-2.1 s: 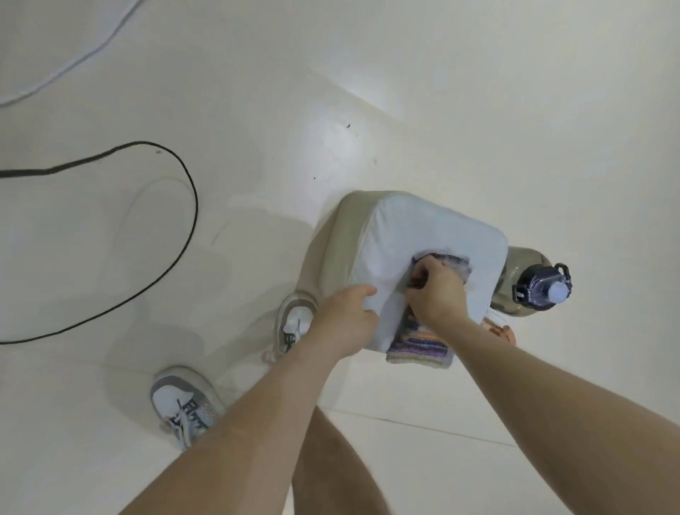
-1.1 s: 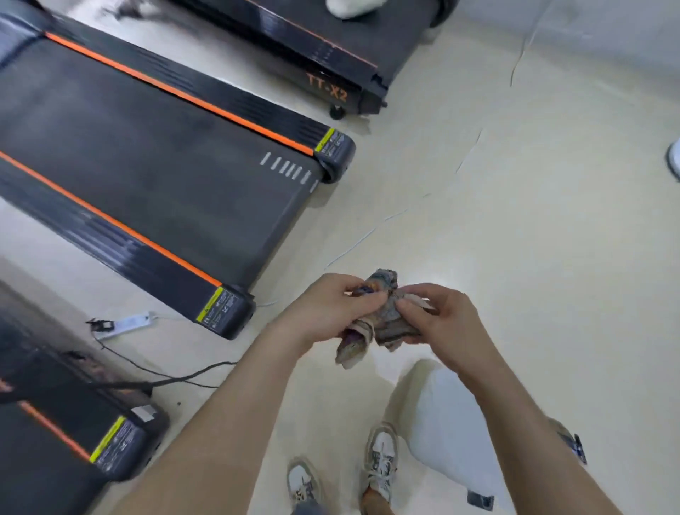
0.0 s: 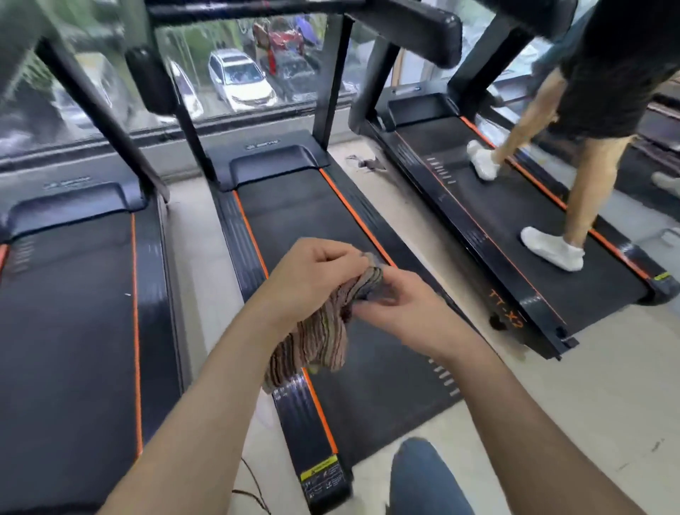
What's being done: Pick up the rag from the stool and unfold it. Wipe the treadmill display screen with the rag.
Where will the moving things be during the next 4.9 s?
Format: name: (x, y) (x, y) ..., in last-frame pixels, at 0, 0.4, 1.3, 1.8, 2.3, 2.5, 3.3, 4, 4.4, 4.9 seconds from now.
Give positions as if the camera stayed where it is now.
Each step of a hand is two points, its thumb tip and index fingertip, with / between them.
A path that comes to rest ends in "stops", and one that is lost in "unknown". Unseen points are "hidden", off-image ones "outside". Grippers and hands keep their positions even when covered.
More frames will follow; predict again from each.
striped rag: (322, 324) (338, 158) outside outside outside outside outside outside outside outside
left hand: (369, 259)/(365, 282) (319, 138)/(322, 145) outside outside outside outside outside outside outside outside
right hand: (347, 307)/(333, 278) (365, 148)/(357, 160) outside outside outside outside outside outside outside outside

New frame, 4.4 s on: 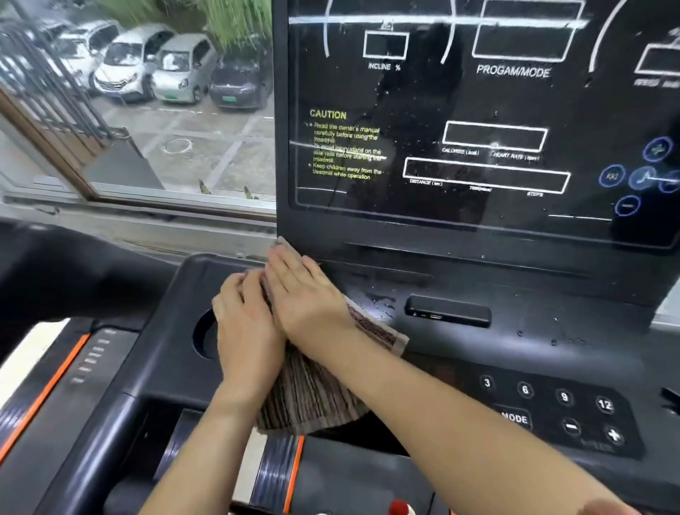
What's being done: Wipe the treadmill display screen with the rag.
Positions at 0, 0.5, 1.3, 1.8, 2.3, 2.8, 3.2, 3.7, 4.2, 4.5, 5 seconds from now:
striped rag: (310, 366) (340, 260) (340, 210) (326, 6) (294, 191) outside outside outside outside outside (448, 135)
left hand: (273, 292)/(266, 273) (301, 216)/(305, 198) (321, 199)/(306, 168) (321, 30)/outside (297, 212)/(273, 171) outside outside outside outside outside (455, 160)/(432, 171)
right hand: (279, 287)/(274, 263) (376, 209)/(374, 202) (358, 223)/(372, 187) (339, 7)/outside (298, 190)/(296, 137) outside outside outside outside outside (471, 194)/(482, 150)

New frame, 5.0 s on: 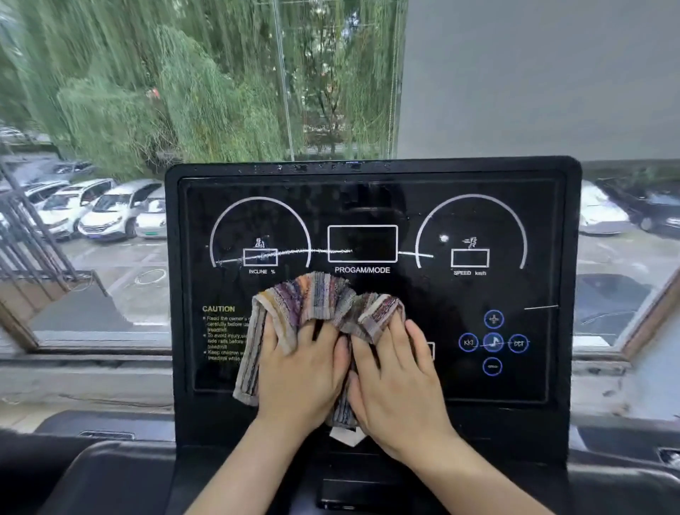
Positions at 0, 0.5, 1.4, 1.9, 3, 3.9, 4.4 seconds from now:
striped rag: (329, 313) (341, 251) (473, 315) (507, 226) (418, 263) (484, 425) (497, 499)
left hand: (337, 337)/(325, 342) (335, 256)/(313, 211) (473, 265)/(474, 219) (536, 134)/(487, 160) (410, 226)/(396, 180) (503, 461)/(500, 407) outside/(523, 494)
right hand: (357, 367)/(361, 324) (375, 190)/(376, 157) (491, 275)/(514, 227) (561, 146)/(555, 168) (433, 231)/(443, 188) (504, 481)/(523, 421) outside/(527, 485)

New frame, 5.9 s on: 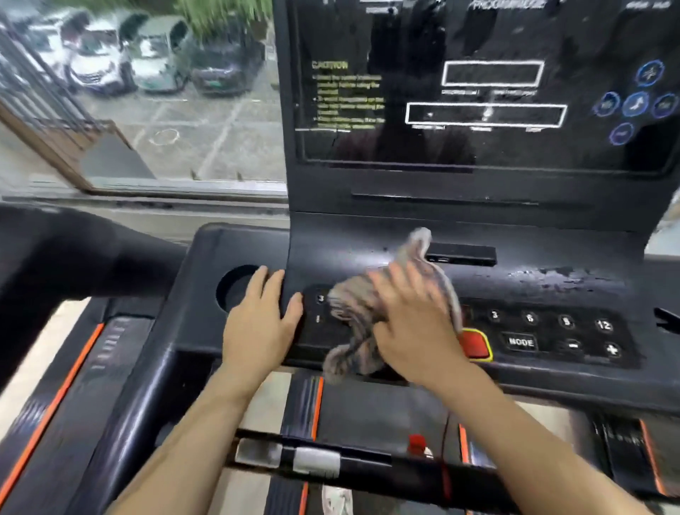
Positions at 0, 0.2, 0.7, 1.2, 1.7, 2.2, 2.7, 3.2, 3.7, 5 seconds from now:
striped rag: (380, 306) (338, 309) (309, 316) (299, 303) (295, 198) (291, 245) (285, 217) (286, 18) outside outside
left hand: (292, 294)/(280, 275) (266, 299)/(273, 277) (248, 306)/(264, 291) (243, 301)/(257, 309) (256, 295)/(264, 297) (271, 290)/(259, 299) (273, 281)/(266, 287) (306, 125)/(276, 91) (280, 67)/(279, 41) outside
right hand: (382, 322)/(370, 274) (301, 338)/(307, 293) (292, 342)/(274, 314) (268, 315)/(267, 296) (278, 185)/(289, 182) (289, 246)/(299, 239) (274, 205)/(301, 206) outside outside outside

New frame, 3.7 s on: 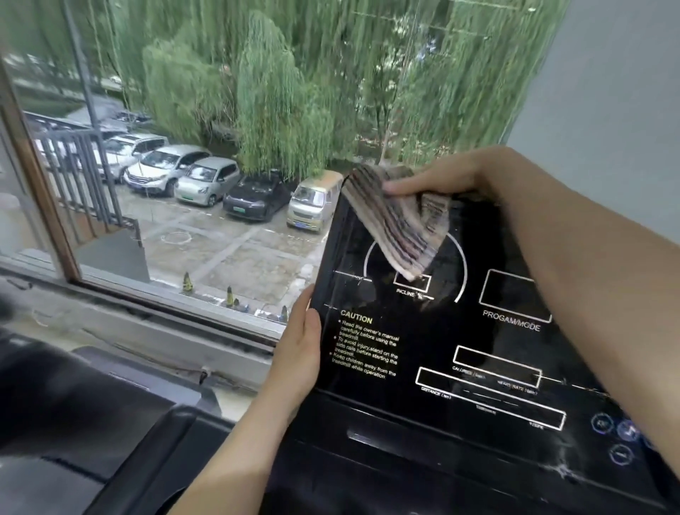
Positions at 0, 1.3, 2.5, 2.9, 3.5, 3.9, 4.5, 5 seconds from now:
striped rag: (402, 212) (485, 235) outside outside (649, 511) outside outside outside
left hand: (311, 306)/(315, 281) (487, 253)/(496, 192) outside outside outside outside outside outside
right hand: (379, 199)/(402, 222) (469, 212)/(493, 226) outside outside outside/(615, 493) outside outside outside

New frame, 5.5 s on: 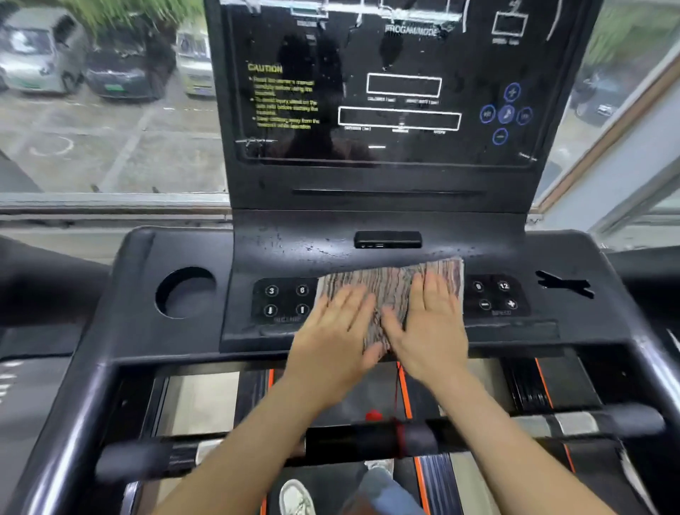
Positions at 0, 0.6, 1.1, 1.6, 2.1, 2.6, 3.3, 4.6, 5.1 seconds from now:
striped rag: (389, 299) (257, 306) (259, 322) (225, 226) (240, 235) (263, 293) (254, 320) (265, 304) (289, 228)
left hand: (375, 345)/(362, 302) (254, 387)/(246, 340) (221, 310)/(233, 323) (224, 157)/(237, 184) (200, 201)/(197, 188) (203, 342)/(202, 342) (225, 391)/(220, 337) (212, 347)/(219, 322) (274, 264)/(270, 250)
right hand: (391, 305)/(421, 274) (289, 380)/(288, 329) (288, 300)/(296, 308) (259, 217)/(260, 182) (303, 165)/(289, 168) (342, 323)/(334, 328) (305, 351)/(299, 297) (252, 333)/(237, 301) (295, 235)/(282, 228)

